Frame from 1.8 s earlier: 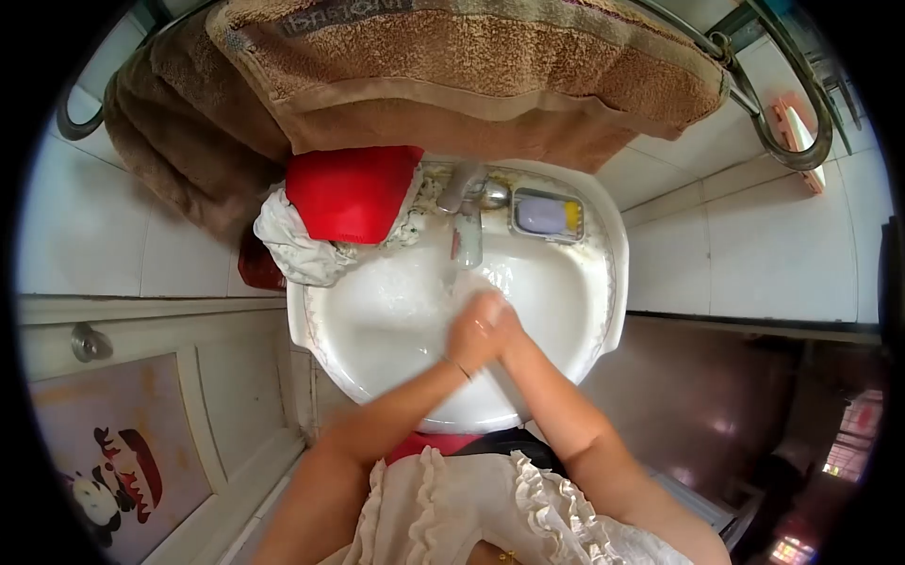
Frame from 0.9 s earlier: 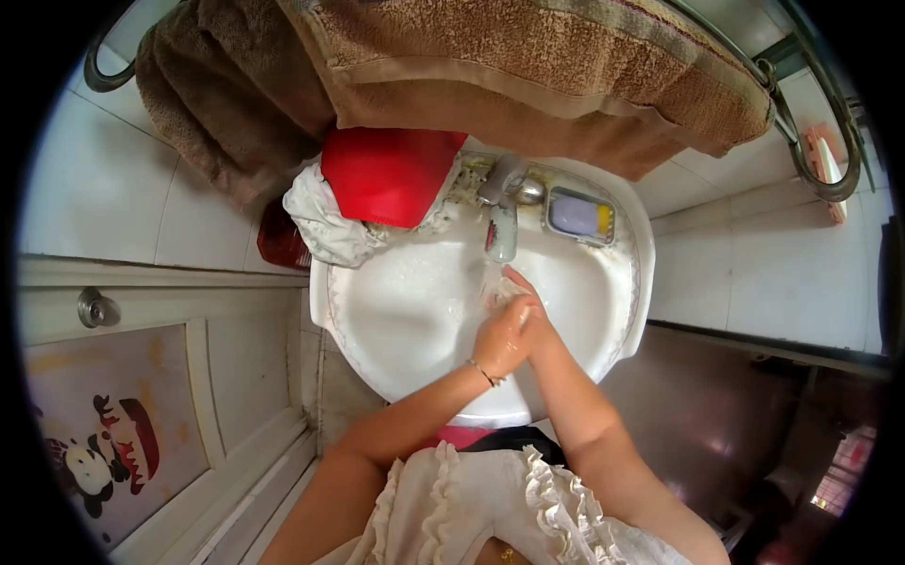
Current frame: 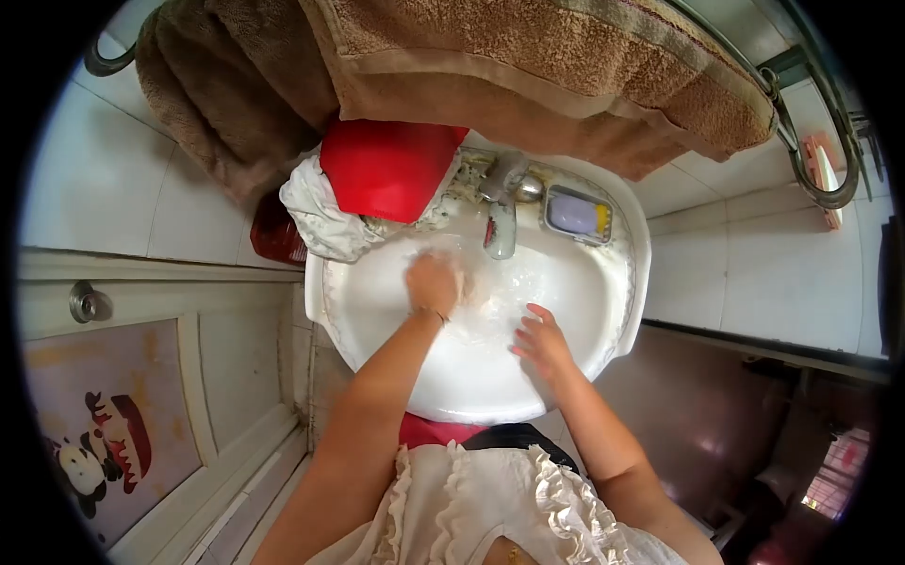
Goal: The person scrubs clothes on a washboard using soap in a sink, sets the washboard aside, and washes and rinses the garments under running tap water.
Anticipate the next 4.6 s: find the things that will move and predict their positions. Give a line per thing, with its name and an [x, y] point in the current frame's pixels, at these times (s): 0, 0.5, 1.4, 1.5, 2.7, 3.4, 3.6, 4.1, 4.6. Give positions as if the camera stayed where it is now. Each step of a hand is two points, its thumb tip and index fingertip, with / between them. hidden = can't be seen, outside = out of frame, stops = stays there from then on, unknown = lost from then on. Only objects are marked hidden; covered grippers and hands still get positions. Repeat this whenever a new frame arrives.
beige underwear: [474, 288] [501, 313] [481, 305] [463, 301] [477, 304] [471, 299] [509, 279] [482, 305] [508, 319]
left hand: [458, 269]/[452, 260] [527, 351]/[537, 324] [352, 251]/[363, 253] [359, 246]/[368, 247] [458, 273]/[452, 255] [441, 264]/[436, 246] [509, 308]/[508, 293] [451, 263]/[450, 241] [510, 302]/[508, 293]
right hand: [523, 319]/[526, 307] [504, 288]/[479, 287] [571, 311]/[562, 304] [562, 318]/[556, 311] [520, 316]/[514, 315] [529, 310]/[520, 309] [520, 292]/[498, 294] [537, 314]/[518, 314] [512, 298]/[497, 287]

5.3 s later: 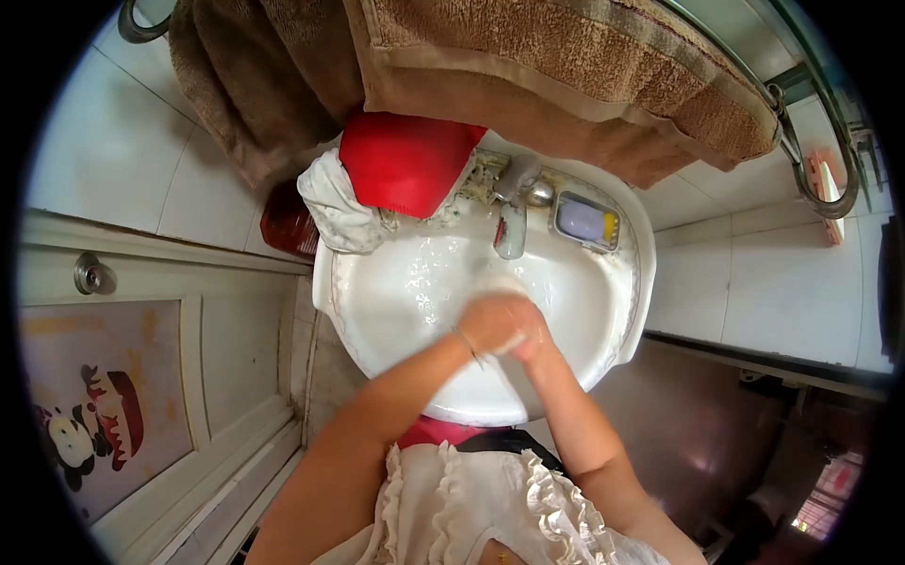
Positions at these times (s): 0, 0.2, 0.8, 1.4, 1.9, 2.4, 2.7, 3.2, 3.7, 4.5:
beige underwear: [503, 304] [478, 308] [487, 308] [493, 285] [491, 271] [511, 324] [497, 263] [505, 302] [608, 324] [488, 274]
red bra: [407, 162] [407, 162] [407, 162] [407, 162] [407, 162] [407, 162] [407, 162] [407, 162] [427, 169] [494, 351]
white garment with green floral print: [342, 213] [342, 213] [342, 213] [342, 213] [342, 213] [342, 213] [342, 213] [342, 213] [323, 187] [429, 295]
left hand: [523, 320]/[521, 314] [460, 266]/[456, 261] [469, 272]/[466, 267] [475, 293]/[483, 280] [497, 310]/[528, 303] [515, 398]/[509, 385] [501, 305]/[501, 279] [501, 307]/[510, 296] [419, 182]/[387, 137] [465, 374]/[472, 348]
right hand: [506, 302]/[494, 296] [517, 311]/[502, 307] [518, 305]/[502, 301] [508, 332]/[515, 299] [495, 375]/[519, 309] [527, 366]/[484, 344] [512, 300]/[516, 276] [487, 337]/[499, 336] [616, 336]/[606, 344] [464, 314]/[466, 303]

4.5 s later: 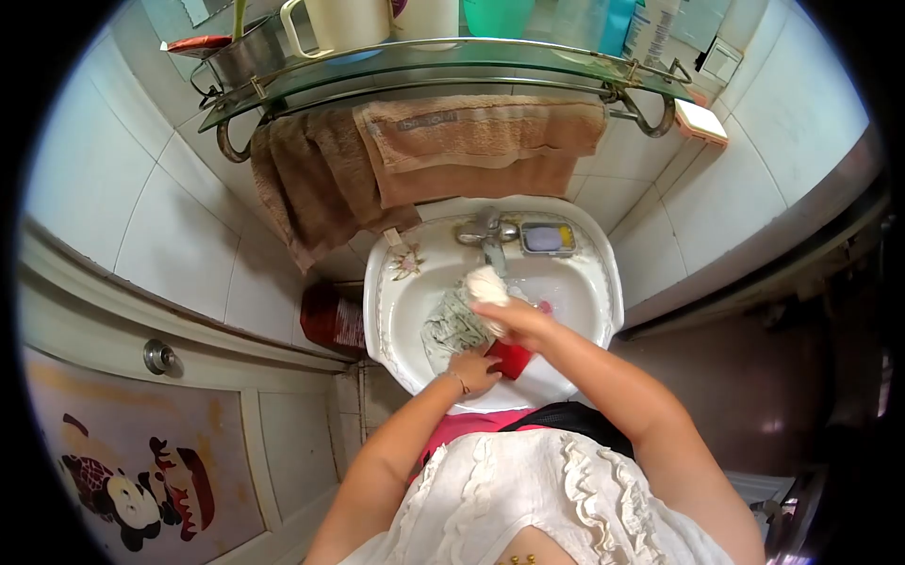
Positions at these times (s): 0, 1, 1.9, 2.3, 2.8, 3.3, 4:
beige underwear: [488, 294] [411, 254] stops
red bra: [513, 352] [511, 337] [509, 319] [531, 346] [524, 321] [524, 304] [512, 309]
white garment with green floral print: [452, 329] [456, 313] [451, 327] [497, 335] [473, 320] [485, 333] [477, 330]
left hand: [497, 375]/[496, 357] [488, 321]/[481, 296] [484, 306]/[480, 307] [462, 332]/[457, 314] [482, 316]/[474, 302] [480, 297]/[471, 296] [439, 316]/[432, 296]
right hand: [475, 305]/[477, 306] [503, 319]/[513, 297] [508, 302]/[513, 301] [546, 328]/[553, 323] [494, 314]/[498, 303] [497, 296]/[498, 287] [561, 306]/[566, 296]

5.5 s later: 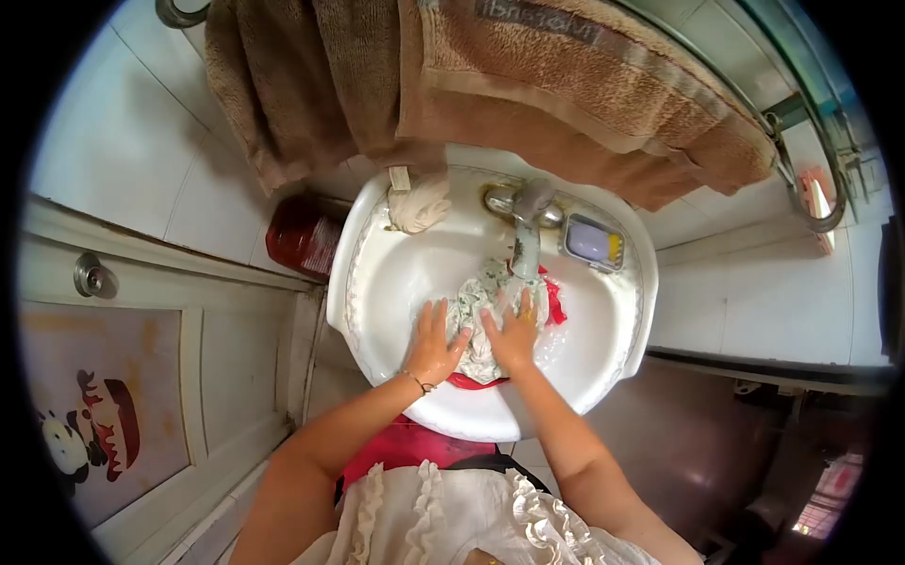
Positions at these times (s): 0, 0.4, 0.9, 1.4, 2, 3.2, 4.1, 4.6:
red bra: [516, 339] [491, 353] [483, 356] [442, 335] [475, 324] [480, 308] [484, 335] [522, 324]
white garment with green floral print: [481, 322] [483, 282] [481, 293] [514, 360] [567, 369] stops
left hand: [473, 338]/[463, 308] [470, 296]/[466, 271] [463, 271]/[455, 258] [444, 303]/[441, 282] [476, 324]/[474, 294] [481, 317]/[471, 304] [477, 283]/[485, 284] [516, 310]/[504, 291]
right hand: [482, 318]/[506, 297] [487, 307]/[493, 289] [500, 281]/[502, 281] [538, 338]/[519, 334] [497, 310]/[504, 290] [514, 327]/[496, 325] [520, 289]/[501, 294] [533, 312]/[552, 297]

